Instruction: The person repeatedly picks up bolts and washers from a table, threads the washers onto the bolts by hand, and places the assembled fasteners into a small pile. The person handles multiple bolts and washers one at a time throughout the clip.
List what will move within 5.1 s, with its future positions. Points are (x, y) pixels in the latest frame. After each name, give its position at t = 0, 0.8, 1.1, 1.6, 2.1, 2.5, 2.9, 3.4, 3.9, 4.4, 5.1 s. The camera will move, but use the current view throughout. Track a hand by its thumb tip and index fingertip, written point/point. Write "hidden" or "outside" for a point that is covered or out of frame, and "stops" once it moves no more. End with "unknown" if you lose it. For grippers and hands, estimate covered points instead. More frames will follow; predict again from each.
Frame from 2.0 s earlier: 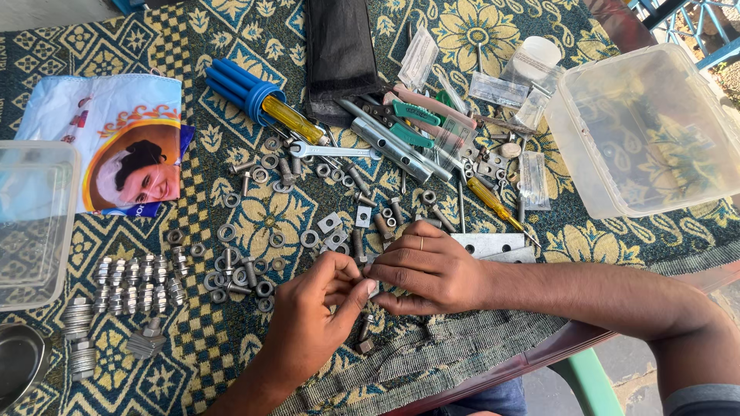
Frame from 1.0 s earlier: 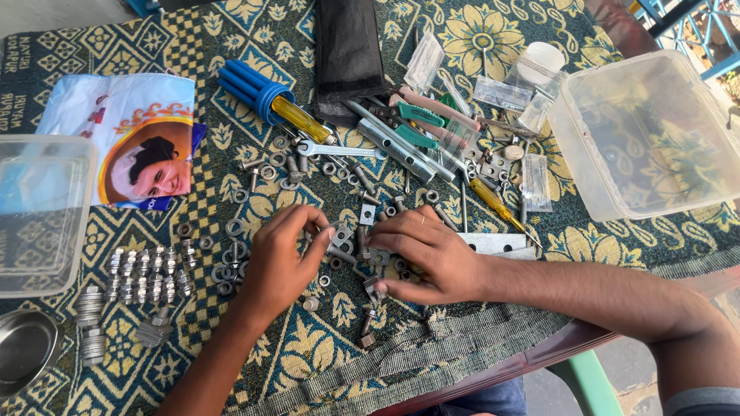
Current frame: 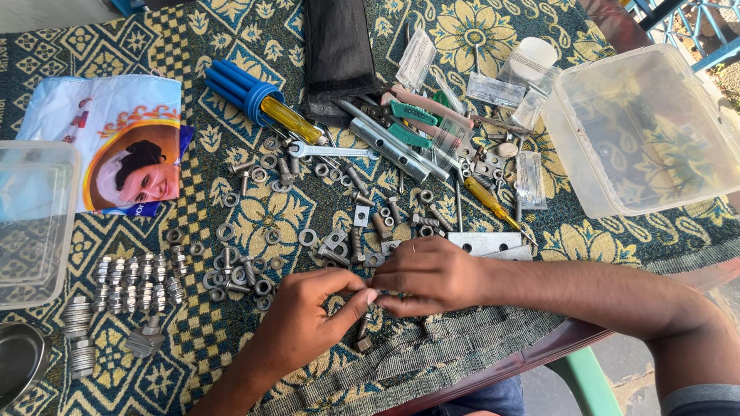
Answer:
square washer: (361, 216) (361, 216) (361, 216) (372, 210) (371, 264) (368, 292) (366, 286) hidden hidden hidden hidden
square washer: (335, 238) (335, 238) (335, 238) (335, 235) (339, 256) (347, 264) (356, 274) (370, 289) hidden hidden hidden
left hand: (370, 298)/(362, 294) (363, 313)/(353, 280) (322, 262)/(328, 234) (336, 277)/(340, 247) (339, 261)/(341, 254) (333, 267)/(336, 253) (334, 269)/(348, 249) (371, 306)/(365, 294) (369, 318)/(363, 276) (375, 311)/(374, 279) (375, 313)/(376, 283)
right hand: (381, 304)/(376, 283) (383, 286)/(380, 277) (387, 247)/(356, 223) (386, 237)/(383, 218) (383, 270)/(368, 267) (385, 304)/(370, 291) (387, 308)/(369, 297) (385, 298)/(375, 284) (389, 311)/(380, 297) (391, 266)/(382, 257) (406, 287)/(396, 270)

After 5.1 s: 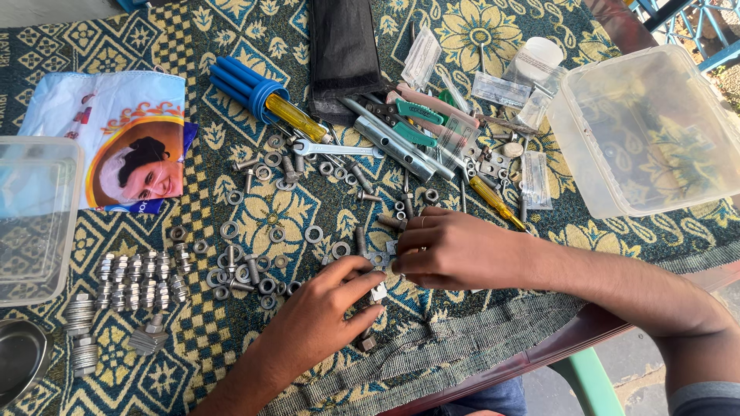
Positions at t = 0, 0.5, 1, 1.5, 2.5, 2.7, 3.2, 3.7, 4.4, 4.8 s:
bolt with stacked square washers: (377, 294) (373, 287) (375, 283) (377, 282) (378, 284) (377, 281) (373, 288) (374, 293) (128, 387) (103, 369)
left hand: (379, 312)/(380, 281) (379, 299)/(372, 265) (378, 300)/(373, 268) (377, 299)/(375, 265) (381, 296)/(373, 261) (383, 294)/(374, 256) (385, 302)/(375, 267) (374, 309)/(372, 272) (161, 371)/(128, 367) (133, 372)/(98, 388)
right hand: (411, 286)/(400, 269) (400, 294)/(378, 279) (393, 298)/(387, 272) (386, 301)/(404, 274) (398, 290)/(383, 278) (396, 286)/(379, 273) (403, 287)/(380, 272) (397, 299)/(382, 275) (384, 287)/(382, 270) (381, 288)/(379, 273)

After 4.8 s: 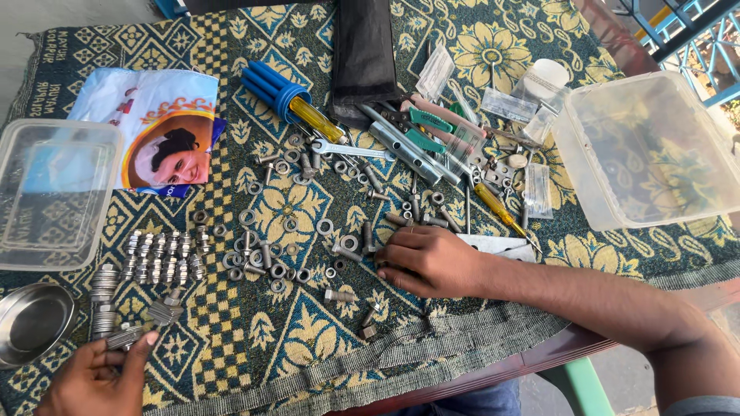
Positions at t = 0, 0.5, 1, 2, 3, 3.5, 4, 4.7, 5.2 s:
bolt with stacked square washers: (124, 339) (121, 333) (133, 327) stops
steel hex bolt: (368, 317) (368, 317) (382, 306) (390, 287) stops
round washer: hidden hidden hidden hidden (252, 244) (252, 247) (372, 263) (373, 272) (389, 286)
left hand: (149, 347)/(116, 359) (138, 342)/(106, 360) (264, 284)/(264, 260) (384, 301)/(378, 269) (257, 258)/(253, 234) (256, 251)/(246, 247) (366, 269)/(369, 259) (370, 280)/(376, 267) (387, 293)/(388, 281)
right hand: (384, 277)/(383, 262) (384, 276)/(380, 258) (389, 338)/(369, 319) (397, 251)/(390, 233) (395, 248)/(390, 232) (395, 249)/(389, 234) (390, 294)/(383, 270) (406, 301)/(402, 284) (406, 306)/(410, 279)

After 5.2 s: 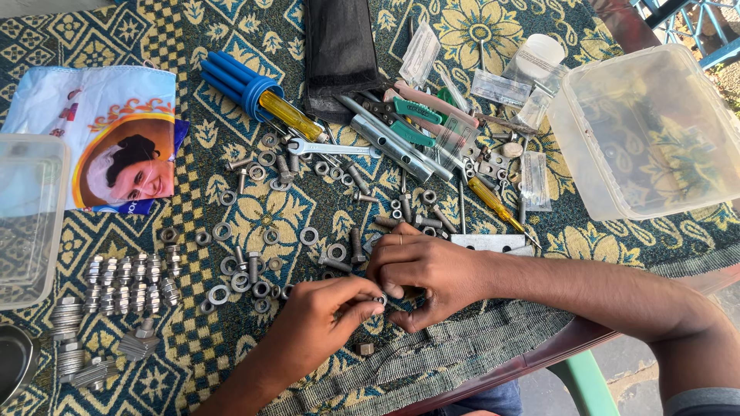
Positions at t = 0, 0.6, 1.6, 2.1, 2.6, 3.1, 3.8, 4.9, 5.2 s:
round washer: (229, 266) (229, 266) (229, 266) (231, 266) (233, 267) (364, 291) hidden hidden hidden
round washer: (239, 282) (239, 282) (378, 296) hidden hidden hidden hidden hidden hidden
left hand: (378, 308)/(378, 295) (332, 279)/(335, 266) (372, 302)/(359, 290) (236, 260)/(224, 241) (240, 280)/(228, 256) (366, 306)/(361, 285) (233, 268)/(225, 249) (368, 297)/(359, 293) (320, 269)/(307, 256)
right hand: (398, 320)/(401, 292) (391, 318)/(391, 291) (382, 308)/(369, 282) (388, 325)/(378, 298) (387, 328)/(374, 294) (384, 315)/(367, 291) (388, 331)/(375, 294) (387, 311)/(380, 287) (392, 318)/(377, 301)

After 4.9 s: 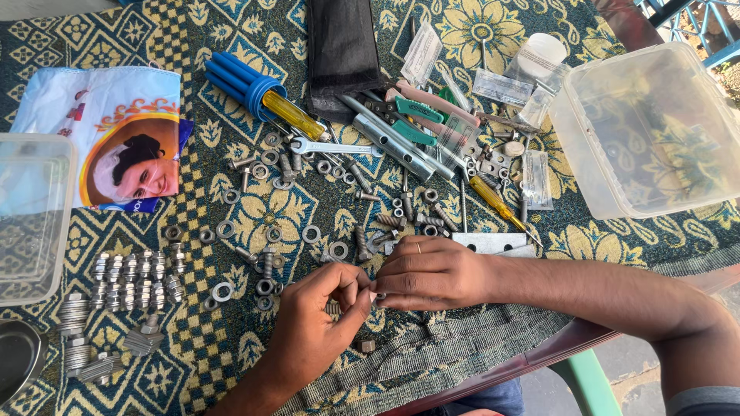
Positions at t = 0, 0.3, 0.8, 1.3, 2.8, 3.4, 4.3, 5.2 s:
steel hex bolt: (378, 296) (380, 301) (381, 298) (380, 299) (376, 296) (360, 293) (385, 299) (382, 299)
left hand: (369, 295)/(359, 291) (320, 266)/(307, 253) (238, 283)/(232, 267) (255, 304)/(243, 306) (324, 281)/(321, 269) (345, 292)/(342, 279) (382, 303)/(379, 292) (262, 278)/(263, 258)
right hand: (387, 308)/(381, 285) (392, 316)/(377, 299) (397, 315)/(378, 302) (393, 318)/(369, 290) (386, 313)/(369, 297) (372, 311)/(359, 289) (397, 316)/(377, 292) (393, 314)/(378, 300)

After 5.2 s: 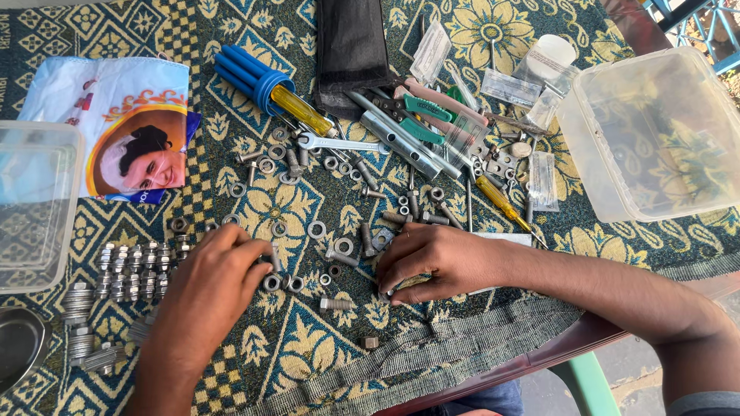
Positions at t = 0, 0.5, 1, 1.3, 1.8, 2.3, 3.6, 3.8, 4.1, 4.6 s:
steel hex bolt: (387, 294) (389, 293) (392, 294) (392, 292) (390, 293) (390, 290) (384, 306) (381, 308) (386, 303) (394, 308)
left hand: (268, 271)/(269, 252) (269, 262)/(268, 252) (388, 302)/(390, 288) (388, 294)/(386, 282) (391, 311)/(391, 287) (387, 303)/(383, 287) (392, 327)/(389, 293) (387, 327)/(394, 296) (390, 317)/(395, 292) (398, 317)/(398, 302)
right hand: (398, 308)/(383, 295) (400, 307)/(381, 292) (405, 308)/(387, 282) (406, 306)/(392, 278) (405, 311)/(391, 279) (403, 310)/(392, 281) (407, 323)/(398, 305) (417, 325)/(396, 310) (410, 287)/(408, 281) (410, 203)/(405, 190)

